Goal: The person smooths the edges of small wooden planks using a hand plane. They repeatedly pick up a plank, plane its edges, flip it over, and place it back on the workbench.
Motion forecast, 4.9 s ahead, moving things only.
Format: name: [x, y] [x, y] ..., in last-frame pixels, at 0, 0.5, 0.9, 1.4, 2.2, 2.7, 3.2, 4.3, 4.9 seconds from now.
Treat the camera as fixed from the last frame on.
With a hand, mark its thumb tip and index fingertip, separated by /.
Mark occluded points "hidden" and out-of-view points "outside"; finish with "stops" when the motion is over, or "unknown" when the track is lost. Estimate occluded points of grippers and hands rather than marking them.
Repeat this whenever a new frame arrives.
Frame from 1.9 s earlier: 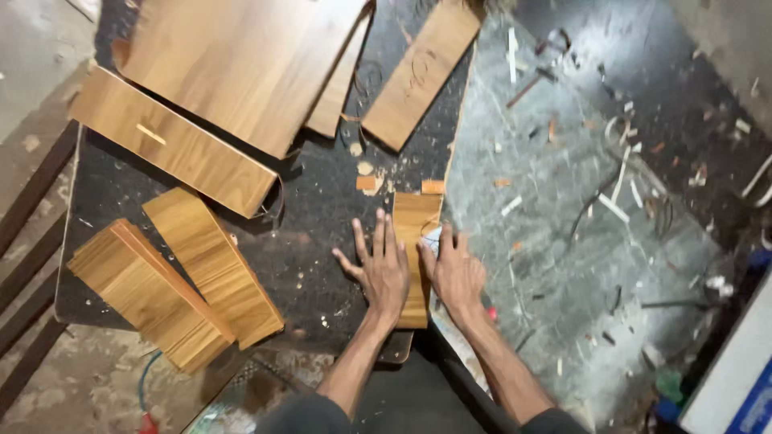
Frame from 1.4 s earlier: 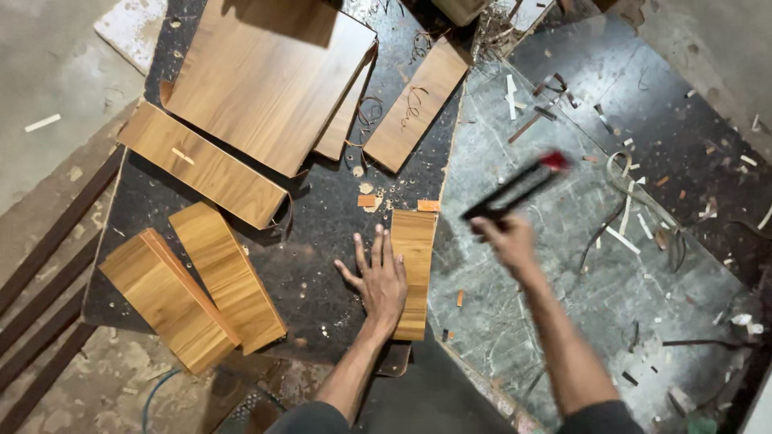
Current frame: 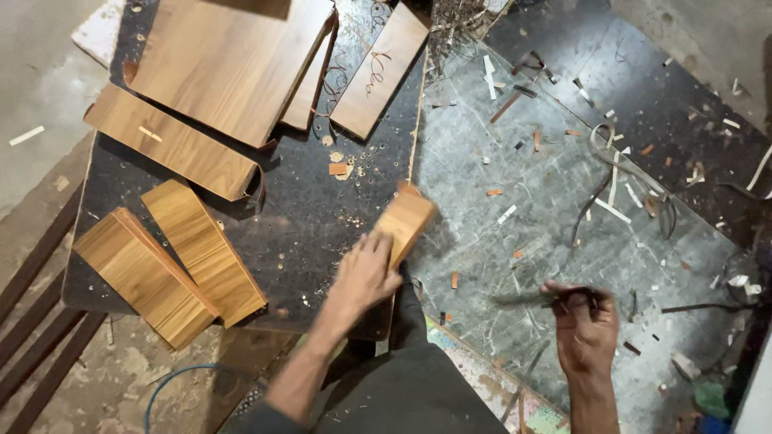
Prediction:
short wooden plank: [392, 239] [384, 246] [384, 237] [379, 238] [385, 246] [383, 244] [382, 239] [376, 231] [374, 226]
metal plane blade with red end: [549, 295] [470, 321] [500, 334] [499, 330] [426, 259] [453, 106] [429, 144] [422, 225] [490, 289]
left hand: [391, 272]/[382, 242] [425, 270]/[412, 223] [426, 294]/[439, 278] [415, 300]/[413, 300] [376, 236]/[352, 213] [381, 244]/[352, 218] [398, 318]/[384, 283] [399, 294]/[381, 258] [388, 287]/[414, 267]
right hand: [563, 297]/[564, 292] [472, 289]/[482, 267] [486, 295]/[498, 273] [482, 294]/[498, 270] [387, 244]/[410, 220] [456, 75]/[456, 86] [412, 180]/[416, 181] [399, 266]/[407, 261] [511, 301]/[515, 287]

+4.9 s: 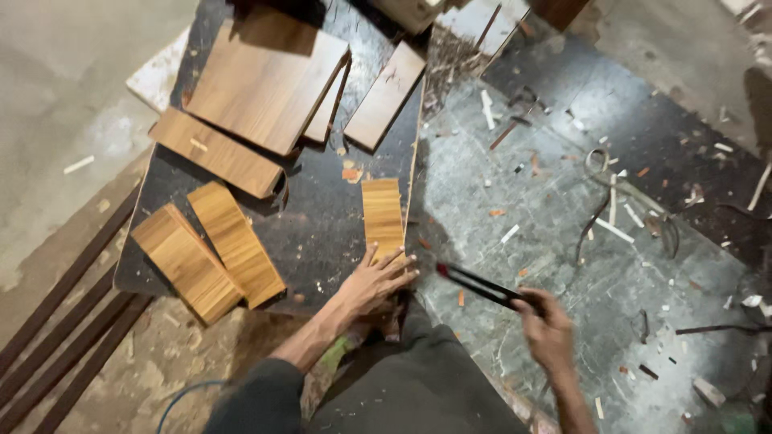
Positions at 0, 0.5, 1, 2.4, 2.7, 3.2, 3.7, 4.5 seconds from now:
short wooden plank: [385, 233] [412, 264] [358, 277] [360, 282] [357, 289] [358, 281] [355, 286] [353, 265]
metal plane blade with red end: [489, 288] [491, 305] [422, 257] [458, 325] [436, 331] [421, 301] [471, 289] [463, 317]
left hand: [396, 289]/[420, 270] [446, 291]/[427, 219] [431, 280]/[403, 219] [400, 264]/[392, 261] [394, 275]/[385, 273] [391, 266]/[382, 266] [380, 266]/[377, 260] [414, 289]/[402, 239]
right hand: [508, 298]/[511, 287] [513, 295]/[507, 271] [427, 258]/[435, 226] [460, 326]/[450, 308] [433, 330]/[422, 314] [426, 300]/[423, 284] [455, 276]/[455, 257] [457, 277]/[452, 267]

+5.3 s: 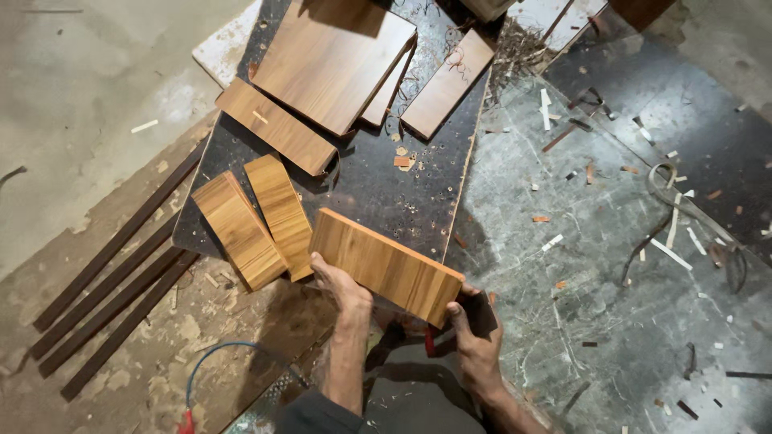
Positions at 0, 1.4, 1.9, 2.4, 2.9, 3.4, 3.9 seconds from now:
short wooden plank: [386, 266] [409, 259] [405, 260] [409, 264] [224, 220] [232, 239] [232, 239]
metal plane blade with red end: [463, 322] [491, 344] [496, 340] [474, 320] [432, 304] [489, 255] [476, 267]
wooden plank with pale sticker: [276, 127] [276, 127] [276, 127] [276, 127] [276, 127] [267, 123] [262, 141]
left hand: [313, 255]/[321, 249] [373, 248]/[345, 228] [459, 309]/[454, 256] [407, 278]/[362, 264] [279, 227]/[220, 219] [317, 128]/[255, 129] [308, 158]/[256, 142]
right hand: [458, 304]/[456, 293] [483, 319]/[502, 304] [485, 302]/[484, 293] [455, 281]/[457, 283] [432, 299]/[427, 278] [490, 240]/[478, 229] [480, 234]/[471, 226]

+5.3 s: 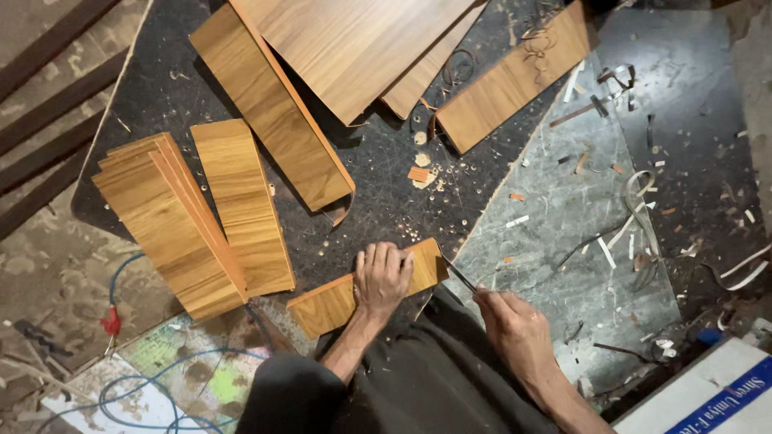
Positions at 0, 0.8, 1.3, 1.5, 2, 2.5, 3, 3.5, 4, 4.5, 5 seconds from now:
metal plane blade with red end: [468, 283] [469, 266] [471, 275] [464, 266] [515, 266] [395, 263] [398, 292] [414, 309] [375, 320] [310, 346] [345, 355]
wooden plank with pale sticker: [367, 287] [368, 291] [368, 291] [369, 293] [371, 287] [373, 276] [381, 300] [395, 299] stops
left hand: [411, 254]/[399, 256] [414, 260]/[403, 261] [415, 262]/[404, 264] [416, 267]/[403, 269] [466, 284]/[456, 250] [396, 272]/[392, 239] [396, 301]/[403, 272] [424, 310]/[421, 296] [388, 349]/[363, 327] [307, 367]/[308, 366] [354, 379]/[346, 359]
right hand: [477, 298]/[477, 286] [473, 271]/[474, 269] [487, 282]/[483, 268] [479, 271]/[478, 267] [520, 279]/[526, 273] [456, 251]/[450, 236] [462, 254]/[447, 253] [475, 249]/[470, 233] [390, 271]/[382, 272] [350, 315]/[340, 284] [359, 308]/[352, 284]

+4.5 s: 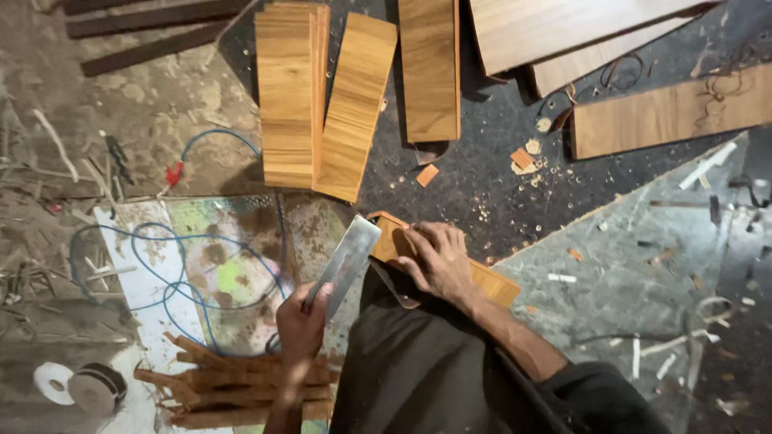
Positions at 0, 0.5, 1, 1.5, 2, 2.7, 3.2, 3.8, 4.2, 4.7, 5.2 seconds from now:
metal plane blade with red end: [340, 268] [369, 290] [347, 264] [350, 254] [363, 225] [462, 247] [533, 263] [489, 337] [469, 349] [544, 257] outside
wooden plank with pale sticker: [443, 262] [438, 262] [439, 264] [440, 267] [437, 269] [438, 262] [441, 266] [469, 241] [480, 248] stops
left hand: [330, 283]/[329, 285] [366, 315]/[364, 296] [331, 287]/[327, 281] [343, 272]/[335, 270] [359, 239]/[352, 243] [368, 191]/[365, 195] [439, 255]/[414, 218] [505, 244]/[516, 190] [515, 224]/[489, 165] [490, 220]/[490, 181] [492, 222]/[499, 184]
right hand: [391, 258]/[399, 224] [405, 255]/[407, 233] [389, 230]/[394, 215] [384, 235]/[401, 230] [381, 237]/[402, 234] [397, 213]/[412, 215] [538, 240]/[531, 218] [488, 326]/[532, 313] [450, 306]/[481, 303] [519, 215]/[558, 213] [705, 226]/[698, 221]

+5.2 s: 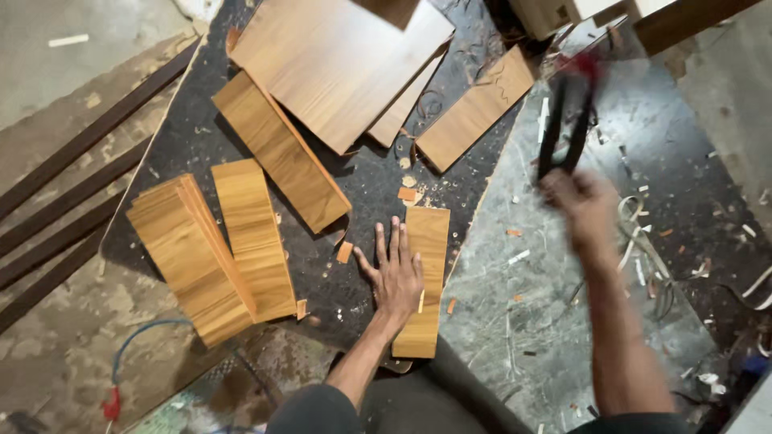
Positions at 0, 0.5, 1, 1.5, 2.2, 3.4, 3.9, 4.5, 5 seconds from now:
metal plane blade with red end: [568, 121] [467, 269] [478, 264] [528, 341] [476, 432] [461, 313] [541, 204] [469, 265] [484, 365]
left hand: [416, 254]/[400, 224] [416, 253]/[399, 223] [416, 250]/[401, 219] [446, 289]/[418, 236] [435, 298]/[446, 273] [410, 273]/[397, 246] [408, 270]/[396, 242] [409, 265]/[401, 235] [414, 262]/[413, 233]
right hand: [539, 169]/[534, 168] [438, 279]/[439, 270] [439, 299]/[449, 294] [536, 378]/[539, 373] [490, 393]/[479, 405] [432, 251]/[461, 227] [489, 212]/[488, 209] [434, 297]/[440, 298] [462, 369]/[463, 364]

